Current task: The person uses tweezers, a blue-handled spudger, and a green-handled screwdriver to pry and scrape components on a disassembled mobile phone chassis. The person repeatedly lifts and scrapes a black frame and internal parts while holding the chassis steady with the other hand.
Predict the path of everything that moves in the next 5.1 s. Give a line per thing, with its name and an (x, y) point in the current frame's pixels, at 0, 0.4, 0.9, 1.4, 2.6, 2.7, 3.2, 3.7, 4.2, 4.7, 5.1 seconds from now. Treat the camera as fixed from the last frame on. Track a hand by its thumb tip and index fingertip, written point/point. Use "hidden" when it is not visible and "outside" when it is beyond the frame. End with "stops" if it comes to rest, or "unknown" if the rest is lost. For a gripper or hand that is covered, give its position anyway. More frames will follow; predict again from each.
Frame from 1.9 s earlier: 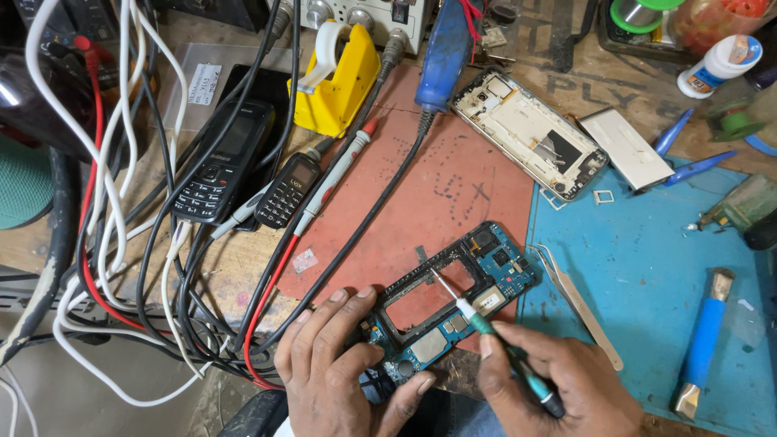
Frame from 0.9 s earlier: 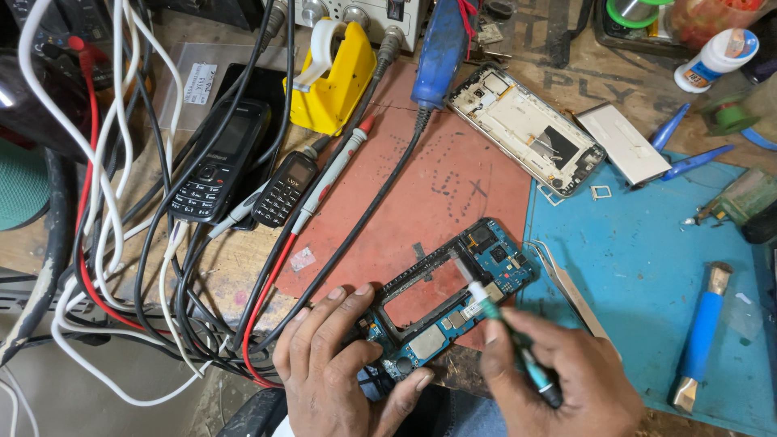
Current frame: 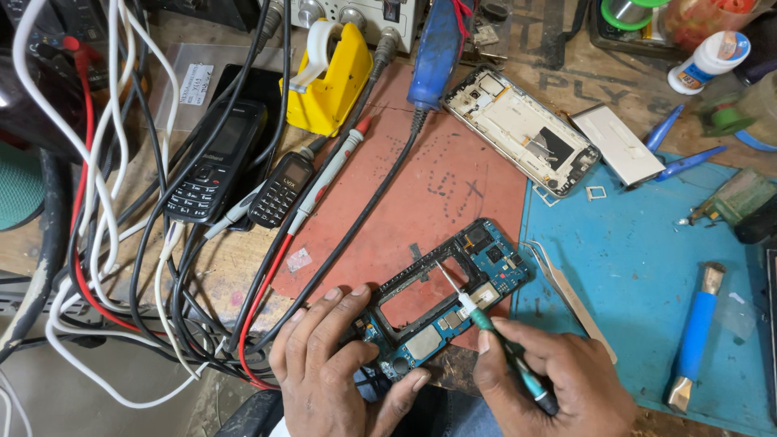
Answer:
green-handled screwdriver: (498, 340) (490, 338) (505, 331) (509, 329) (473, 362) (485, 353) (487, 349) (481, 355) (484, 352) (483, 349) (447, 379)
right hand: (461, 337)/(489, 311) (477, 344)/(498, 324) (493, 336)/(517, 316) (498, 326)/(528, 308) (468, 368)/(487, 337) (466, 377)/(466, 347) (484, 363)/(500, 338) (458, 386)/(462, 359) (469, 365)/(489, 339) (457, 376)/(477, 344) (451, 407)/(437, 360)

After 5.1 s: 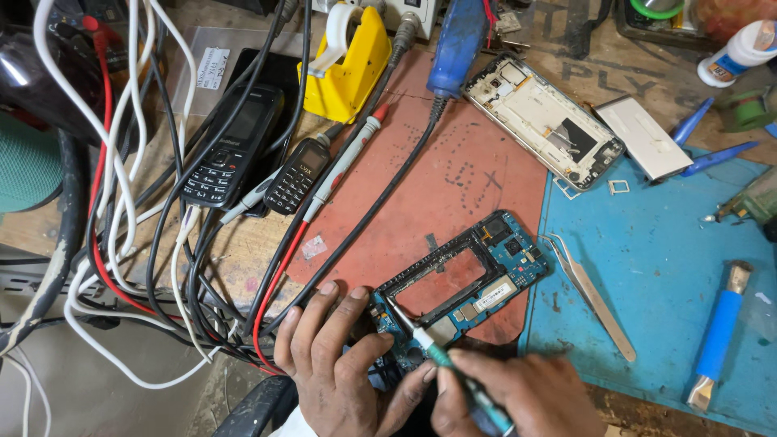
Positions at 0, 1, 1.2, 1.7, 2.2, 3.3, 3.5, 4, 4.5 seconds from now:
phone chassis with blue circuit board: (453, 290) (453, 291) (454, 291) (454, 293) (450, 291) (434, 241) (436, 240) (442, 248) (455, 272)
green-handled screwdriver: (454, 371) (457, 372) (455, 376) (485, 355) (483, 361) (517, 307) (467, 346) (453, 362) (500, 346)
left hand: (433, 366)/(381, 331) (435, 365)/(384, 333) (432, 365)/(381, 333) (434, 366)/(380, 333) (430, 370)/(376, 341) (388, 284)/(360, 273) (389, 287)/(359, 279) (387, 295)/(367, 284) (379, 322)/(380, 303)
right hand: (457, 399)/(444, 352) (468, 393)/(478, 351) (473, 405)/(470, 355) (482, 364)/(504, 330) (473, 384)/(501, 354) (503, 314)/(530, 292) (451, 350)/(472, 329) (452, 368)/(465, 338) (460, 373)/(467, 340)

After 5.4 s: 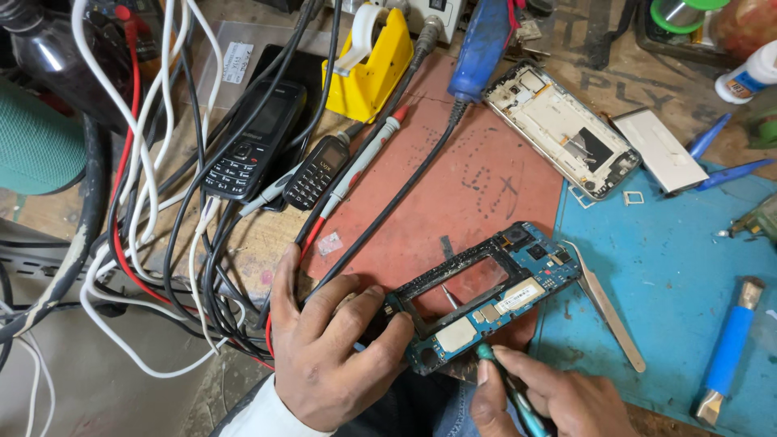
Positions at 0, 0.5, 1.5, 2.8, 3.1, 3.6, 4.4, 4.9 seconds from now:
phone chassis with blue circuit board: (474, 295) (475, 295) (470, 283) (462, 281) (461, 279) (464, 278) (462, 280) (456, 280)
green-handled screwdriver: (498, 369) (483, 368) (587, 368) (655, 291) stops
blue-handled double-ended brush tool: (730, 351) (730, 351) (730, 351) (730, 351) (743, 362) outside (570, 238) (562, 244)
left hand: (403, 335)/(406, 323) (412, 359)/(403, 322) (454, 380)/(404, 319) (442, 372)/(378, 318) (444, 369)/(378, 314) (450, 366)/(385, 315) (452, 356)/(383, 324) (447, 361)/(376, 328)
right hand: (478, 392)/(488, 344) (477, 398)/(490, 363) (582, 373)/(596, 351) (637, 327)/(683, 315) (683, 364)/(753, 375) (749, 350)/outside (524, 245)/(558, 221) (511, 248)/(529, 237)

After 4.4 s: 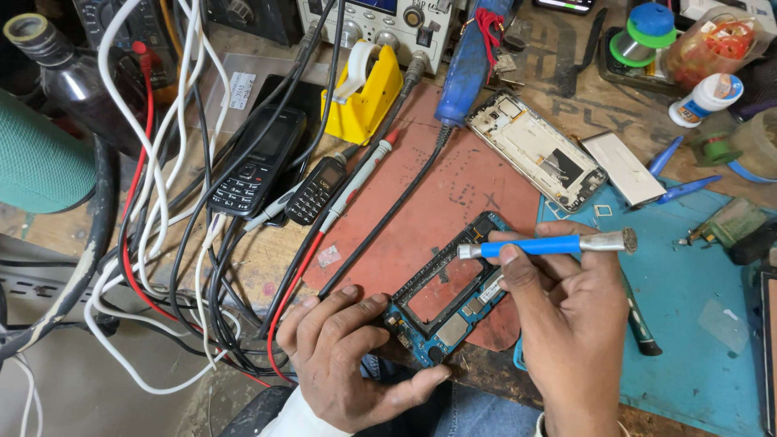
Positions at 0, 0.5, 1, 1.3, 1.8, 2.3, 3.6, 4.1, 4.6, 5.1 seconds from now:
phone chassis with blue circuit board: (452, 291) (446, 291) (457, 293) (458, 292) (438, 282) (446, 272) (453, 272) (460, 274) stops
blue-handled double-ended brush tool: (546, 245) (538, 254) (509, 312) (518, 332) (499, 336) (517, 294) (525, 260) (529, 300) (547, 281) (487, 297)
left hand: (444, 365)/(378, 335) (440, 370)/(371, 339) (443, 374)/(370, 342) (442, 376)/(370, 341) (437, 355)/(365, 328) (458, 350)/(389, 318) (460, 361)/(391, 321) (464, 367)/(395, 333) (468, 367)/(399, 341) (462, 366)/(397, 335)
right hand: (509, 256)/(538, 233) (497, 260)/(513, 249) (479, 301)/(495, 286) (482, 308)/(502, 294) (472, 331)/(464, 284) (487, 296)/(487, 258) (466, 291)/(467, 263) (488, 301)/(495, 275) (513, 289)/(511, 256) (433, 297)/(428, 257)

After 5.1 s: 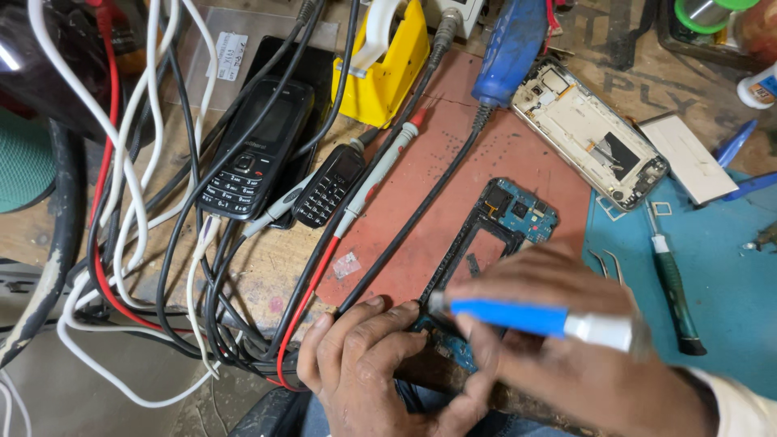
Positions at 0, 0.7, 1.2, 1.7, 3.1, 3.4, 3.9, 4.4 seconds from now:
blue-handled double-ended brush tool: (534, 319) (539, 359) (583, 354) (542, 348) (580, 237) (588, 242) (623, 237) (738, 211)
left hand: (481, 368)/(412, 338) (485, 377)/(410, 342) (493, 373)/(416, 342) (482, 373)/(416, 341) (492, 365)/(414, 338) (490, 366)/(415, 339) (494, 366)/(414, 338) (504, 381)/(418, 341)
right hand: (459, 304)/(455, 261) (482, 363)/(479, 322) (481, 360)/(472, 319) (478, 355)/(463, 311) (515, 241)/(507, 213) (510, 244)/(494, 207) (533, 258)/(515, 234) (648, 176)/(634, 219)

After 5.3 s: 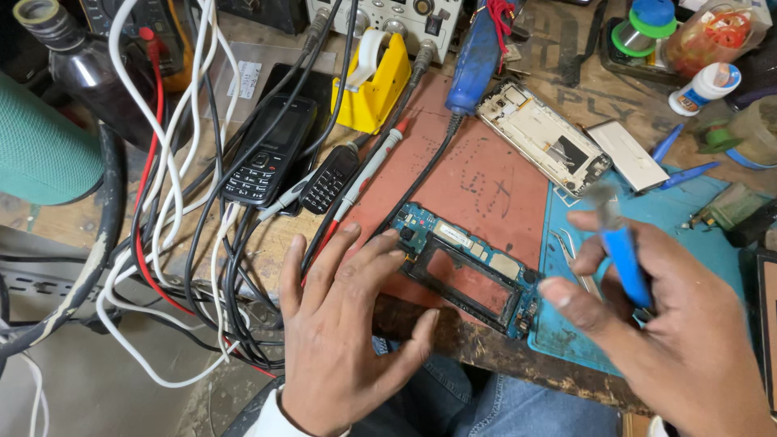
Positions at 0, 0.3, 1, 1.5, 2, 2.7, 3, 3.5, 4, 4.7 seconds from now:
blue-handled double-ended brush tool: (623, 255) (618, 244) (530, 292) (548, 271) (517, 306) (525, 290) (582, 295) (524, 273) (615, 309) (684, 301)
left hand: (426, 317)/(392, 250) (412, 296)/(409, 170) (412, 294)/(409, 166) (412, 295)/(408, 169) (416, 296)/(413, 163) (414, 294)/(415, 169) (413, 292)/(412, 166) (417, 294)/(416, 166) (416, 295)/(415, 166) (411, 295)/(414, 173)
right hand: (564, 299)/(585, 226) (629, 284)/(635, 220) (512, 275)/(497, 260) (517, 254)/(497, 259) (509, 309)/(500, 284) (494, 299)/(482, 268) (538, 292)/(532, 271) (486, 271)/(483, 243) (556, 335)/(541, 310) (643, 292)/(644, 259)

